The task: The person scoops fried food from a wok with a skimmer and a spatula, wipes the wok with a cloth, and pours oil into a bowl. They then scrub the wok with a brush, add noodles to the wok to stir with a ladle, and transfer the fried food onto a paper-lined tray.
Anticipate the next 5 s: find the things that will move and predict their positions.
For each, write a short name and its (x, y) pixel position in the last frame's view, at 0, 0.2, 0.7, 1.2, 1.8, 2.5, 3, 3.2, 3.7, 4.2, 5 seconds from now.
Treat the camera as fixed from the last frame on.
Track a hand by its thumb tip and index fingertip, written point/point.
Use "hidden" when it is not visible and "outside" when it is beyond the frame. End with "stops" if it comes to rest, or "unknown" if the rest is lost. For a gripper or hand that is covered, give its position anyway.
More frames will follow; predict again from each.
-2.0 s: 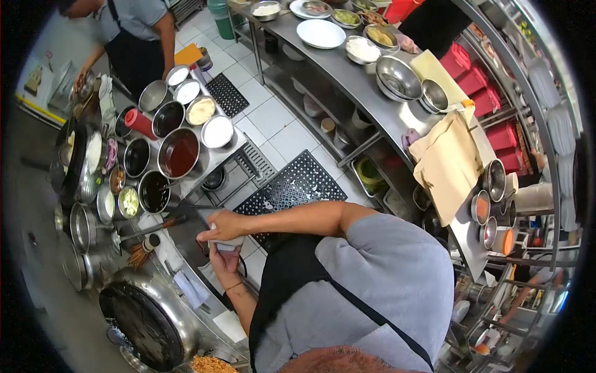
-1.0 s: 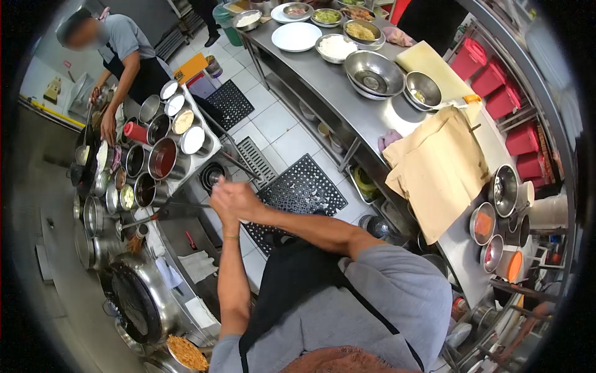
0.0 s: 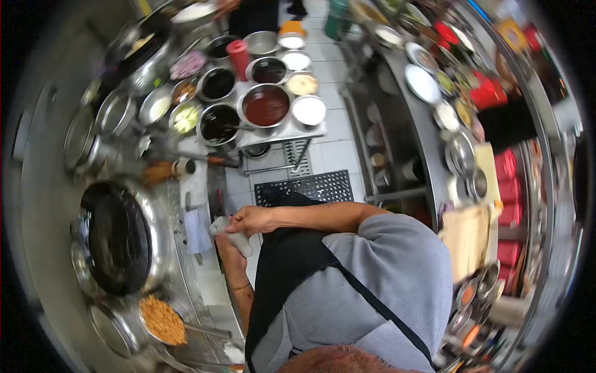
white cloth: (233, 237) (213, 238) (215, 283) (187, 289) (156, 279) (141, 266) (146, 259) (151, 256) (145, 253) (146, 252) (126, 233)
large black wok: (116, 238) (116, 238) (116, 238) (116, 238) (116, 238) (113, 238) (113, 241) (116, 242) (115, 245) (116, 243) (104, 228)
long steel ladle: (179, 154) (179, 154) (172, 152) (156, 136) (96, 140) (91, 197) (82, 196) (89, 190) (86, 209) (81, 209) (90, 169)
left hand: (217, 230)/(224, 219) (215, 234)/(217, 231) (195, 288)/(207, 278) (171, 290)/(175, 282) (144, 282)/(145, 269) (127, 258)/(139, 249) (137, 252)/(141, 254) (142, 252)/(145, 252) (137, 248)/(139, 250) (138, 247)/(141, 249) (120, 227)/(122, 230)
right hand: (227, 227)/(234, 233) (212, 232)/(220, 245) (222, 173)/(209, 160) (193, 164)/(200, 163) (129, 171)/(130, 170) (127, 194)/(127, 191) (90, 195)/(91, 196) (89, 196)/(92, 193) (85, 215)/(86, 210) (78, 215)/(77, 210) (65, 189)/(67, 191)

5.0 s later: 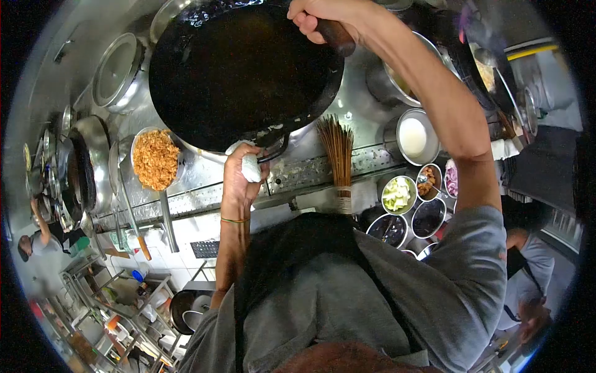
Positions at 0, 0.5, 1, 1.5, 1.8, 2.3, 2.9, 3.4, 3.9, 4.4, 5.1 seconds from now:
white cloth: (250, 165) (288, 121) (329, 84) (348, 70) (350, 66) (353, 62) (354, 59) (363, 60) (364, 69) (254, 153) (238, 172)
large black wok: (246, 75) (295, 32) (335, 5) outside outside outside outside outside outside (286, 32) (217, 99)
long steel ladle: (333, 35) (377, 9) (402, 4) (412, 0) outside (420, 1) (428, 5) (438, 7) (479, 8) outside (372, 173)
left hand: (255, 147)/(252, 151) (295, 102)/(294, 108) (337, 67)/(334, 70) (357, 55)/(350, 58) (358, 50)/(353, 54) (359, 46)/(360, 52) (361, 44)/(361, 49) (369, 42)/(369, 47) (368, 49)/(351, 33) (262, 134)/(259, 141) (233, 158)/(234, 167)
right hand: (294, 10)/(291, 16) outside outside outside outside outside outside outside (491, 29)/(495, 35) (431, 42)/(433, 20) (351, 230)/(365, 220)

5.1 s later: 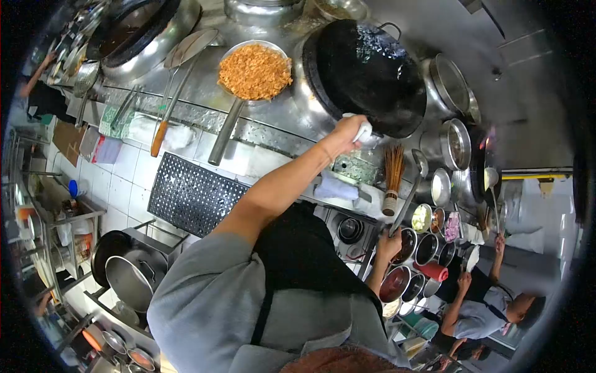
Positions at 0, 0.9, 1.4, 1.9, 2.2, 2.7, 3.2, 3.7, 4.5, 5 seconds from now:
white cloth: (362, 131) (353, 126) (353, 124) (354, 127) (352, 126) (354, 127) (312, 142) (236, 200) (281, 162) (303, 147)
long steel ladle: (410, 196) (395, 197) (395, 197) (395, 197) (395, 197) (399, 193) (437, 148) (454, 107) (469, 131) (409, 135)
left hand: (367, 119)/(366, 124) (363, 115)/(360, 122) (363, 114)/(361, 121) (365, 117)/(362, 122) (363, 115)/(360, 121) (363, 116)/(361, 122) (317, 124)/(324, 134) (232, 181)/(239, 186) (288, 145)/(291, 148) (299, 122)/(313, 135)
right hand: (386, 229)/(398, 225) (338, 194)/(344, 192) (334, 194)/(341, 191) (334, 194)/(341, 191) (332, 195)/(338, 190) (376, 237)/(388, 231) (431, 187)/(430, 186) (465, 108)/(463, 107) (493, 160)/(482, 154) (431, 193)/(430, 191)

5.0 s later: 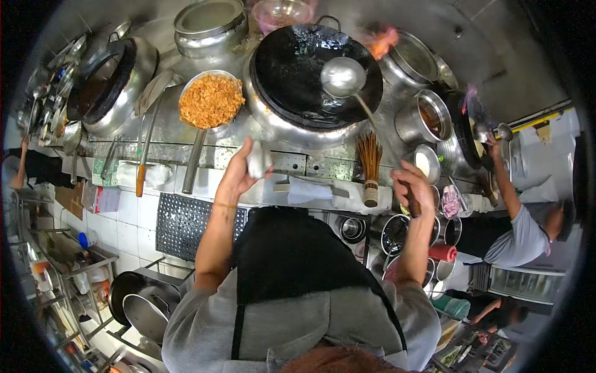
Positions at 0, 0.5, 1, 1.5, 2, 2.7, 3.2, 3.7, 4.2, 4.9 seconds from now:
white cloth: (258, 159) (310, 123) (303, 131) (286, 137) (294, 134) (297, 145) (301, 151) (308, 123) (304, 120) (195, 178)
large black wok: (318, 75) (317, 75) (310, 79) (299, 79) (307, 79) (309, 87) (310, 91) (315, 79) stops
long steel ladle: (371, 119) (368, 90) (355, 139) (386, 157) (380, 150) (439, 109) (436, 74) (452, 68) (396, 102) (385, 167)
left hand: (247, 137)/(266, 146) (316, 105)/(316, 120) (304, 117)/(308, 123) (291, 123)/(292, 127) (297, 125)/(296, 126) (299, 136)/(302, 138) (303, 140)/(306, 146) (308, 111)/(313, 119) (307, 107)/(310, 114) (199, 172)/(201, 168)
right hand: (399, 172)/(398, 170) (369, 149)/(375, 132) (354, 203)/(366, 188) (384, 209)/(394, 197) (382, 198)/(390, 186) (433, 128)/(430, 132) (446, 74)/(446, 75) (475, 76)/(456, 75) (418, 147)/(416, 151) (378, 195)/(386, 189)

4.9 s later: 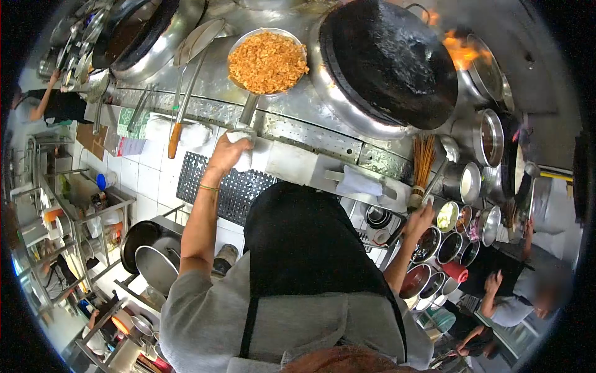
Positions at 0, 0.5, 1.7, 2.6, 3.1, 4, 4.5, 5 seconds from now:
white cloth: (242, 149) (216, 154) (378, 119) (252, 147) (343, 139) (385, 121) stops
long steel ladle: (436, 179) (429, 194) stops
bamboo wok brush: (421, 170) (468, 183) (401, 63) (444, 118) (450, 89) (381, 30) (377, 79) (413, 104)
long-handled strainer of fried food: (267, 62) (254, 74) stops
left hand: (248, 145)/(250, 139) (221, 157)/(218, 144) (385, 105)/(384, 109) (255, 129)/(262, 130) (330, 108)/(353, 122) (387, 110)/(390, 115) stops
right hand: (421, 204)/(429, 199) (464, 201)/(458, 194) (414, 78)/(418, 74) (459, 134)/(458, 120) (464, 112)/(468, 100) (385, 54)/(394, 46) (402, 108)/(406, 97) (434, 129)/(434, 118)

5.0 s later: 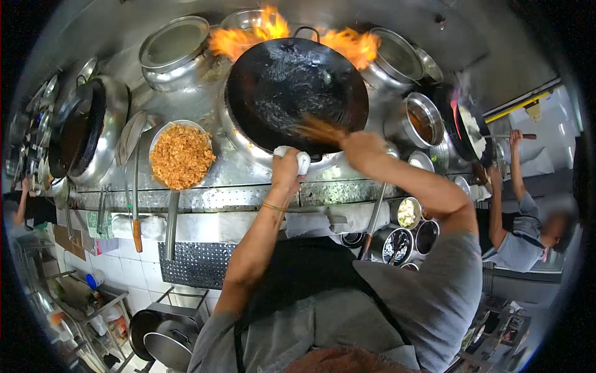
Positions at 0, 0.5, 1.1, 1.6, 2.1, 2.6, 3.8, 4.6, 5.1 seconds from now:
white cloth: (300, 160) (297, 157) (294, 154) (277, 167) (272, 172) (280, 174) (288, 157) stops
large black wok: (297, 96) (295, 97) (294, 98) (292, 103) (280, 112) (281, 112) (293, 109) (294, 100) (295, 106)
bamboo wok brush: (324, 131) (316, 33) (325, 105) (356, 143) (404, 193) (401, 171) hidden (302, 120) (366, 181)
left hand: (296, 149)/(300, 153) (296, 148)/(299, 151) (296, 142)/(296, 143) (277, 150)/(279, 153) (277, 159)/(276, 159) (284, 163)/(283, 165) (287, 144)/(289, 147) stops
right hand: (350, 146)/(348, 135) (321, 58)/(328, 51) (349, 142)/(355, 116) (351, 181)/(370, 163) (391, 213)/(409, 202) (405, 167)/(412, 155) (307, 61)/(323, 46) (332, 128)/(331, 120) (367, 199)/(377, 191)

